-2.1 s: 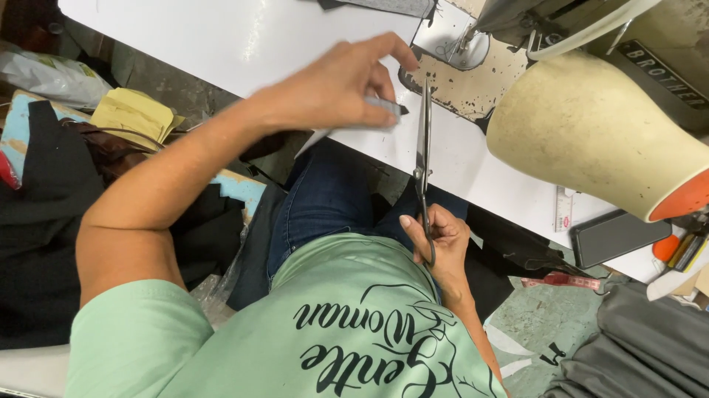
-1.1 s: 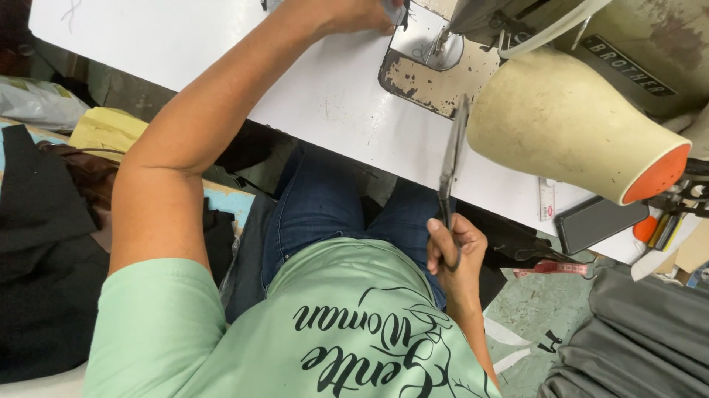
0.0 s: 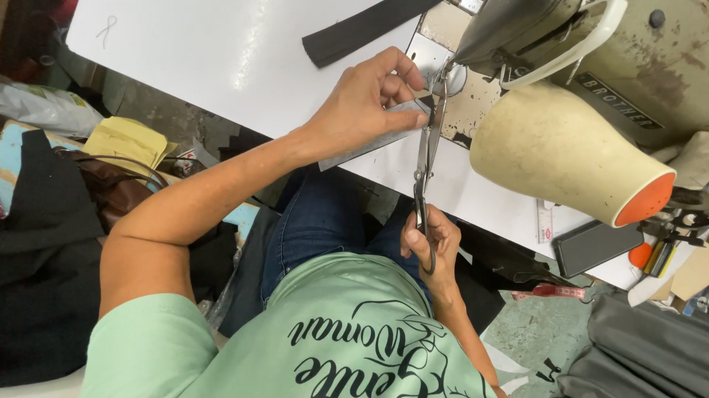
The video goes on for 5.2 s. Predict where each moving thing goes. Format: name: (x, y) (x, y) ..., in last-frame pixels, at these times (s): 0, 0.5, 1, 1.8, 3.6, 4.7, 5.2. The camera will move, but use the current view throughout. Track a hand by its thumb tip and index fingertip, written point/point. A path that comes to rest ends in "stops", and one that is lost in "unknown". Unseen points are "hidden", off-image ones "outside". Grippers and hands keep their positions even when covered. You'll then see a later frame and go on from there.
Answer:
large metal scissors with black handles: (422, 177) (418, 178) (419, 181) (408, 187) (425, 192) (418, 187) (420, 182)
gray and black fabric strip: (374, 138) (370, 141) (377, 139) (361, 133) hidden hidden hidden
gray and black fabric strip: (366, 27) (366, 27) (366, 27) (366, 27) (346, 79) (362, 138) (373, 159)
left hand: (427, 120)/(417, 92) (419, 124)/(411, 95) (420, 125)/(414, 96) (396, 146)/(409, 101) (343, 28)/(397, 15) (409, 128)/(410, 97) (414, 141)/(416, 104)
right hand: (406, 229)/(407, 235) (402, 228)/(409, 238) (397, 222)/(415, 247) (398, 238)/(411, 248) (410, 233)/(430, 255) (410, 236)/(413, 248) (406, 231)/(411, 241)

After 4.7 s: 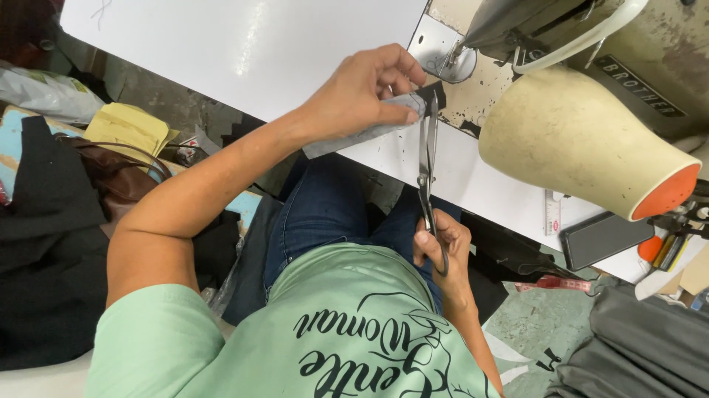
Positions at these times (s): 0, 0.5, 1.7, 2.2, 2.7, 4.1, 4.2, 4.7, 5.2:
large metal scissors with black handles: (425, 180) (427, 175) (428, 176) (420, 182) (414, 184) (480, 182) (485, 182) (447, 182) (490, 177)
gray and black fabric strip: (368, 129) (380, 152) (380, 151) (358, 138) (352, 139) (294, 22) (294, 22) (307, 32) (340, 94)
small black fabric scrap: hidden hidden hidden hidden hidden (364, 94) (371, 97) (414, 147) (414, 147)
left hand: (417, 119)/(419, 85) (422, 132)/(425, 93) (421, 133)/(422, 93) (404, 136)/(418, 93) (397, 143)/(415, 97) unknown
right hand: (415, 231)/(419, 243) (412, 226)/(416, 236) (402, 221)/(424, 243) (410, 235)/(419, 245) (405, 235)/(421, 247) (456, 222)/(482, 253) (461, 220)/(491, 252) (434, 223)/(463, 247) (472, 200)/(491, 210)

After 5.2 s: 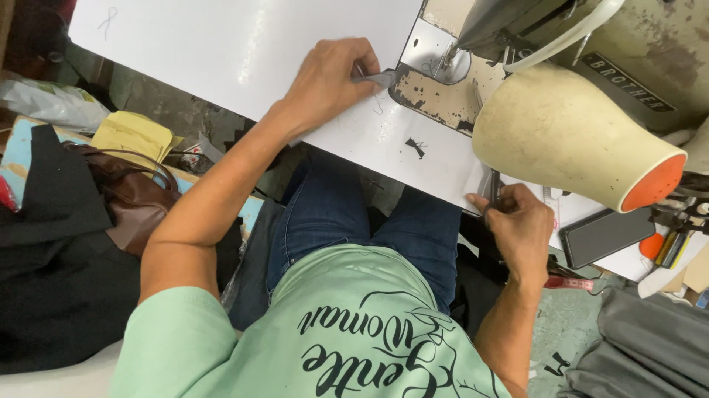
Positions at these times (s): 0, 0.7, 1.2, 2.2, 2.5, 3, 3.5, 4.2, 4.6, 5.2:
large metal scissors with black handles: (492, 177) (521, 176) (521, 176) (521, 176) (521, 176) (497, 183) (472, 192) (417, 220) (402, 210) (395, 201)
gray and black fabric strip: (343, 99) (408, 187) (393, 179) (409, 170) (421, 183) (380, 153) (294, 99) (338, 141) (364, 154) (362, 159)
left hand: (387, 86)/(371, 79) (428, 175)/(452, 122) (408, 176)/(429, 135) (422, 177)/(431, 169) (441, 189)/(443, 188) (393, 122)/(393, 121) (286, 53)/(279, 49) (364, 92)/(364, 91) (378, 98)/(384, 97) (386, 108)/(390, 107)
right hand: (476, 201)/(495, 210) (428, 175)/(439, 162) (473, 210)/(475, 212) (471, 175)/(472, 176) (468, 178)/(471, 170) (494, 207)/(498, 191) (465, 241)/(476, 244) (422, 264)/(447, 271) (413, 249)/(422, 266) (402, 241)/(414, 259)

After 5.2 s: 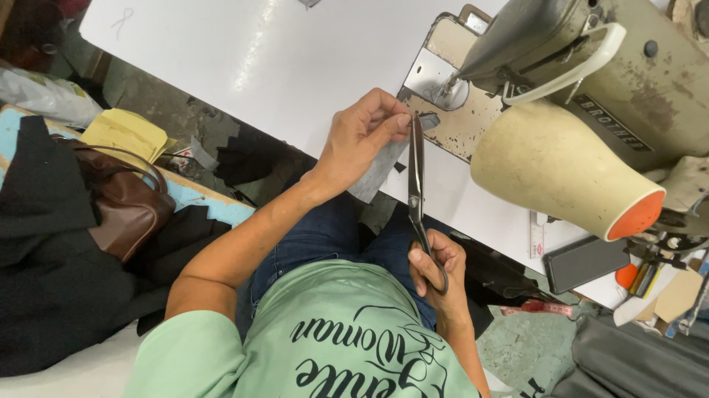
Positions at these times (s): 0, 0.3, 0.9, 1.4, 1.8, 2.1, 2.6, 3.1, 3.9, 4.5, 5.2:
large metal scissors with black handles: (415, 202) (422, 198) (489, 194) (484, 204) (487, 157) stops
gray and black fabric strip: (387, 160) (399, 151) (384, 100) (451, 83) (451, 83) (451, 83) (451, 83) (402, 76) (391, 136) (432, 145) (453, 136)
left hand: (406, 117)/(409, 116) (409, 108)/(410, 107) (403, 53)/(402, 54) (403, 169)/(389, 193) (399, 163)/(405, 107) (401, 196)/(397, 136) (405, 194)/(396, 145) (385, 85)/(385, 50) (365, 157)/(392, 150) (373, 155)/(390, 148) (395, 165)/(405, 148)
right hand: (409, 247)/(419, 266) (404, 246)/(416, 262) (459, 219)/(475, 232) (469, 210)/(481, 219) (485, 200)/(487, 215) (496, 192)/(493, 193) (509, 195)/(501, 202) (483, 157)/(484, 144) (450, 197)/(449, 188) (392, 178)/(392, 162) (423, 193)/(429, 180)

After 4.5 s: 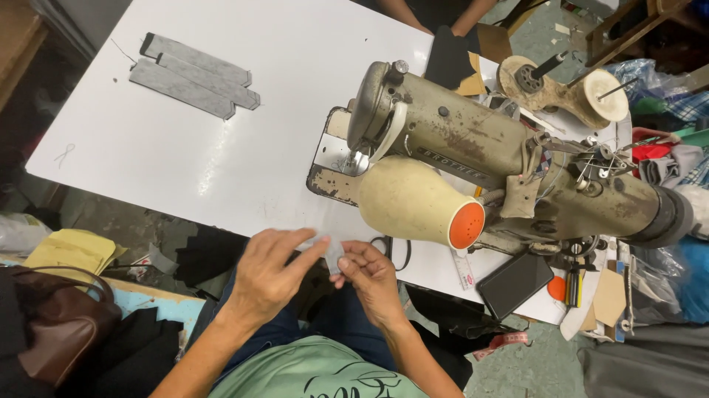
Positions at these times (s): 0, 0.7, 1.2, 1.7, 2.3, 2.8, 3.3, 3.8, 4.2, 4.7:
large metal scissors with black handles: (393, 243) (393, 243) (427, 274) (392, 262) (356, 267) (354, 269) (355, 267) (354, 270) stops
gray and black fabric strip: (316, 250) (324, 244) (308, 211) (264, 177) (288, 179) (286, 184) (284, 183) (281, 186) (275, 190) (273, 196)
left hand: (314, 249)/(326, 241) (337, 252)/(342, 237) (336, 217)/(337, 200) (315, 178)/(321, 162) (325, 189)/(329, 169) (323, 195)/(332, 172) (324, 196)/(334, 174) (326, 200)/(337, 180) (325, 204)/(337, 184) (325, 209)/(339, 186)
right hand: (341, 262)/(339, 248) (370, 270)/(372, 257) (427, 286)/(434, 282) (391, 316)/(406, 319) (362, 318)/(376, 326) (358, 318)/(372, 325) (355, 315)/(374, 322) (350, 318)/(372, 327) (351, 321)/(371, 331) (347, 327)/(374, 331)

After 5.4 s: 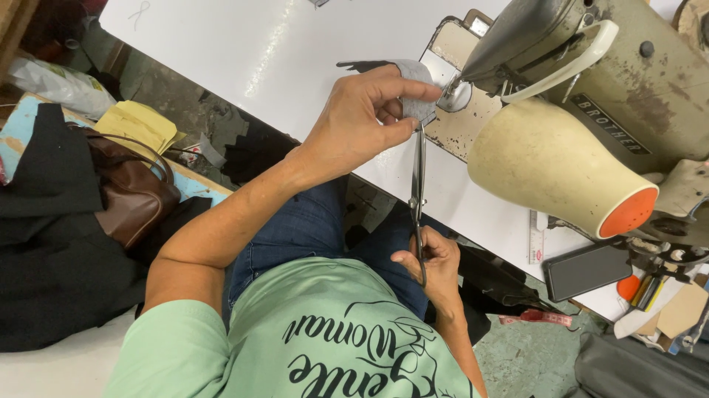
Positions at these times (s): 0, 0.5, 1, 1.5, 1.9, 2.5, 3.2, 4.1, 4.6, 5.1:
large metal scissors with black handles: (417, 202) (414, 202) (416, 203) (483, 208) (495, 217) (499, 209) stops
gray and black fabric strip: (405, 67) (404, 71) (402, 74) (362, 90) (365, 149) (401, 191) (389, 184) (400, 182) (380, 156) (353, 145)
left hand: (414, 121)/(438, 96) (412, 122)/(436, 97) (413, 124)/(435, 99) (383, 131)/(401, 118) (398, 125)/(396, 124) (427, 165)/(427, 166) (418, 151)/(416, 158) (429, 172)/(421, 161) (408, 129)/(399, 120) (402, 127)/(405, 99)
right hand: (392, 255)/(420, 262) (391, 256)/(418, 260) (391, 255)/(420, 263) (455, 246)/(474, 263) (468, 228)/(495, 235) (405, 209)/(444, 163) (453, 190)/(448, 170) (419, 181)/(414, 184) (451, 223)/(450, 230) (493, 224)/(503, 210)

